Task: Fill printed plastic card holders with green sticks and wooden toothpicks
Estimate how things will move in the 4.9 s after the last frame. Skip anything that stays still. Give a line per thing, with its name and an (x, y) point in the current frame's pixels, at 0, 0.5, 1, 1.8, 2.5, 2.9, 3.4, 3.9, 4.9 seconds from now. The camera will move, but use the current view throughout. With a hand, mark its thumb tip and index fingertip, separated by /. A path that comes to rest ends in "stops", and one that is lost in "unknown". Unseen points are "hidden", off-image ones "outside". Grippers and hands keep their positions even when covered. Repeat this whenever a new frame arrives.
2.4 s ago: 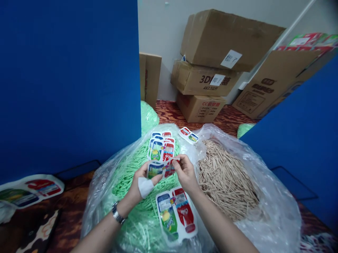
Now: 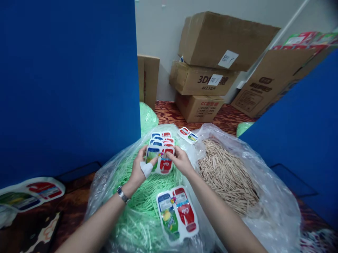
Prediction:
printed green and red plastic pouch: (177, 212) (178, 208) (180, 195) (196, 197) (194, 197) (195, 197) (190, 195) (189, 195) (191, 196)
left hand: (157, 158)/(152, 148) (161, 175)/(164, 168) (163, 179)/(162, 167) (183, 205)/(177, 206) (185, 202)/(180, 196) (186, 202)/(180, 201) (183, 202)/(176, 202) (182, 208)/(174, 202) (185, 205)/(179, 202)
right hand: (167, 152)/(166, 150) (176, 198)/(176, 184) (182, 178)/(181, 177) (186, 195)/(181, 194) (198, 202)/(194, 189) (209, 197)/(206, 190) (208, 211)/(205, 208) (213, 187)/(209, 185) (202, 198)/(204, 196)

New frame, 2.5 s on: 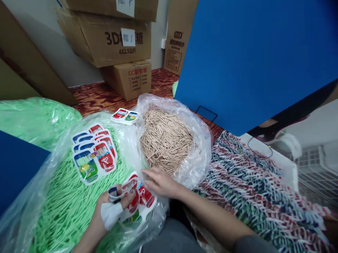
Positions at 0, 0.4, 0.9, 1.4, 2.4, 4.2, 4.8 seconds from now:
printed green and red plastic pouch: (125, 194) (124, 195) (120, 197) (119, 197) (123, 195) hidden (127, 187)
bunch of tan wooden sticks: hidden hidden hidden hidden (160, 161) (163, 152) (150, 154)
left hand: (132, 194)/(129, 189) (133, 194)/(129, 195) (130, 196)/(124, 200) (131, 201)/(122, 202) (134, 196)/(129, 196) unknown
right hand: (147, 181)/(142, 171) (159, 167)/(156, 162) (160, 179)/(159, 178) (160, 156)/(158, 156) (155, 170)/(158, 167) (163, 149)/(160, 150) (149, 151)/(146, 151)

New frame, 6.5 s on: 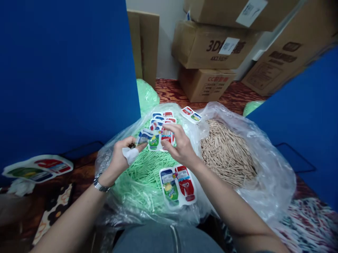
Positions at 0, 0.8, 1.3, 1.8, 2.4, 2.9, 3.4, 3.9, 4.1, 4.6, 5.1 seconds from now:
printed green and red plastic pouch: (148, 136) (138, 137) (137, 136) (131, 133) (151, 151) (153, 152) (156, 153) (157, 152) (156, 151) (162, 151) (164, 150)
bunch of green sticks: hidden hidden hidden (151, 148) (164, 125) (162, 130) (165, 133) (162, 141) (158, 144) hidden hidden
left hand: (145, 146)/(139, 149) (135, 146)/(126, 154) (135, 145)/(125, 153) (131, 142)/(127, 147) (151, 156)/(146, 161) (154, 156)/(149, 161) (155, 157)/(151, 163) (156, 157)/(153, 159) (156, 157)/(154, 157) (150, 152)/(151, 154) (155, 151)/(154, 150)
right hand: (163, 142)/(161, 130) (141, 168)/(143, 168) (143, 166)/(143, 166) (149, 141)/(147, 140) (166, 123)/(161, 122) (160, 132)/(156, 129) (168, 129)/(161, 131) (161, 143)/(155, 140) (160, 147)/(155, 137) (176, 138)/(170, 133) (173, 143)/(172, 143)

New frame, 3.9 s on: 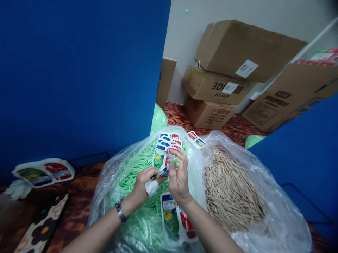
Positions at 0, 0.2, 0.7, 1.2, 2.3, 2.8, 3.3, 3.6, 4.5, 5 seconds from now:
printed green and red plastic pouch: (163, 172) (162, 171) (168, 172) (169, 171) (166, 161) stops
printed green and red plastic pouch: (178, 217) (178, 217) (178, 217) (178, 217) (178, 217) (182, 205) (193, 192) (194, 195) (188, 190) (189, 191)
left hand: (164, 177)/(161, 179) (163, 177)/(161, 177) (159, 171)/(159, 173) (163, 171)/(162, 170) (167, 179)/(171, 174) (167, 180)/(170, 175) (186, 201)/(183, 176) (187, 205)/(184, 203) (190, 201)/(189, 196) (190, 202)/(190, 196)
right hand: (172, 164)/(167, 160) (172, 167)/(168, 157) (185, 161)/(179, 155) (181, 166)/(180, 165) (176, 156)/(174, 148) (184, 191)/(185, 189) (196, 188)/(193, 191) (199, 192)/(198, 193) (219, 219)/(219, 220) (215, 221)/(215, 218)

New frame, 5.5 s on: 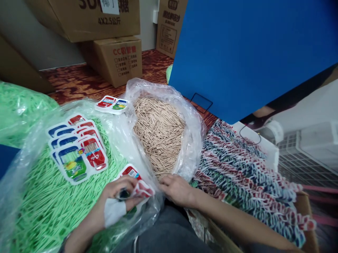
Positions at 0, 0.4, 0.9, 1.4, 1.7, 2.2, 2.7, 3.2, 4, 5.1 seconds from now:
printed green and red plastic pouch: (133, 189) (151, 192) (148, 195) (147, 195) (147, 196) (146, 195) (135, 156) (137, 175) (138, 179) (117, 184)
bunch of tan wooden sticks: hidden hidden hidden hidden hidden hidden (155, 159) (164, 148) hidden (154, 162)
right hand: (163, 193)/(157, 188) (165, 173)/(165, 171) (163, 172)/(162, 169) (163, 171)/(162, 170) (163, 171)/(162, 170) (162, 164)/(162, 165) (154, 158)/(153, 161) (162, 132)/(161, 134) unknown

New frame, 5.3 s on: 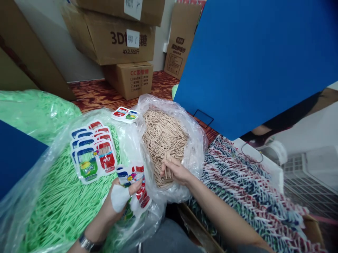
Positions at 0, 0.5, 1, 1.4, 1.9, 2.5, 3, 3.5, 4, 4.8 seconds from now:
printed green and red plastic pouch: (132, 180) (141, 178) (142, 175) (131, 177) (92, 183) outside outside outside outside outside
bunch of tan wooden sticks: (167, 165) (171, 149) (155, 157) hidden hidden hidden hidden hidden hidden hidden
bunch of green sticks: hidden hidden hidden hidden hidden hidden hidden hidden (43, 209) (39, 190)
left hand: (144, 182)/(144, 172) (149, 182)/(146, 180) (148, 178)/(143, 182) (141, 179)/(136, 180) (92, 185)/(95, 183) (18, 219)/(0, 237) outside outside outside outside
right hand: (165, 160)/(164, 163) (170, 145)/(167, 146) (154, 154)/(148, 154) (140, 170)/(129, 159) (94, 173)/(100, 169) (56, 193)/(47, 188) (63, 212)/(67, 209) (61, 214)/(68, 210) (43, 220)/(47, 219) (21, 207)/(38, 205)

